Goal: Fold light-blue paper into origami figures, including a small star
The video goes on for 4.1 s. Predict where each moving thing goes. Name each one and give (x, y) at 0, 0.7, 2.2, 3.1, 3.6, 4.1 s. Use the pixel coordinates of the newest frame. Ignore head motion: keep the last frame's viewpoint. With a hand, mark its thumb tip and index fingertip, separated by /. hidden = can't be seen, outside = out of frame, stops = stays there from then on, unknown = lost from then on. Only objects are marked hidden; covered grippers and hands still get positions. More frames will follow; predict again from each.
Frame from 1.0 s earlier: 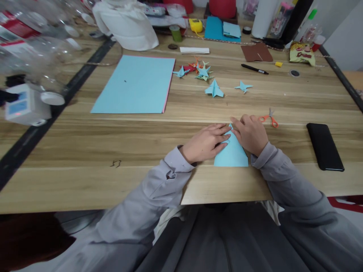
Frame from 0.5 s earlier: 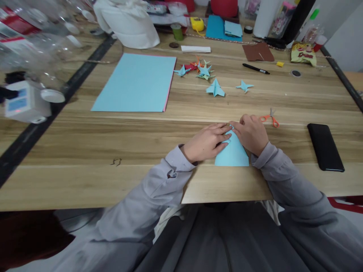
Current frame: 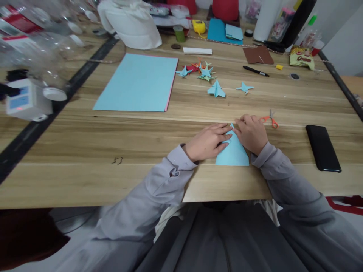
left hand: (228, 144)/(233, 138) (229, 144)/(232, 138) (229, 142)/(232, 138) (230, 142)/(232, 136) (226, 152)/(228, 146) (218, 170)/(219, 164)

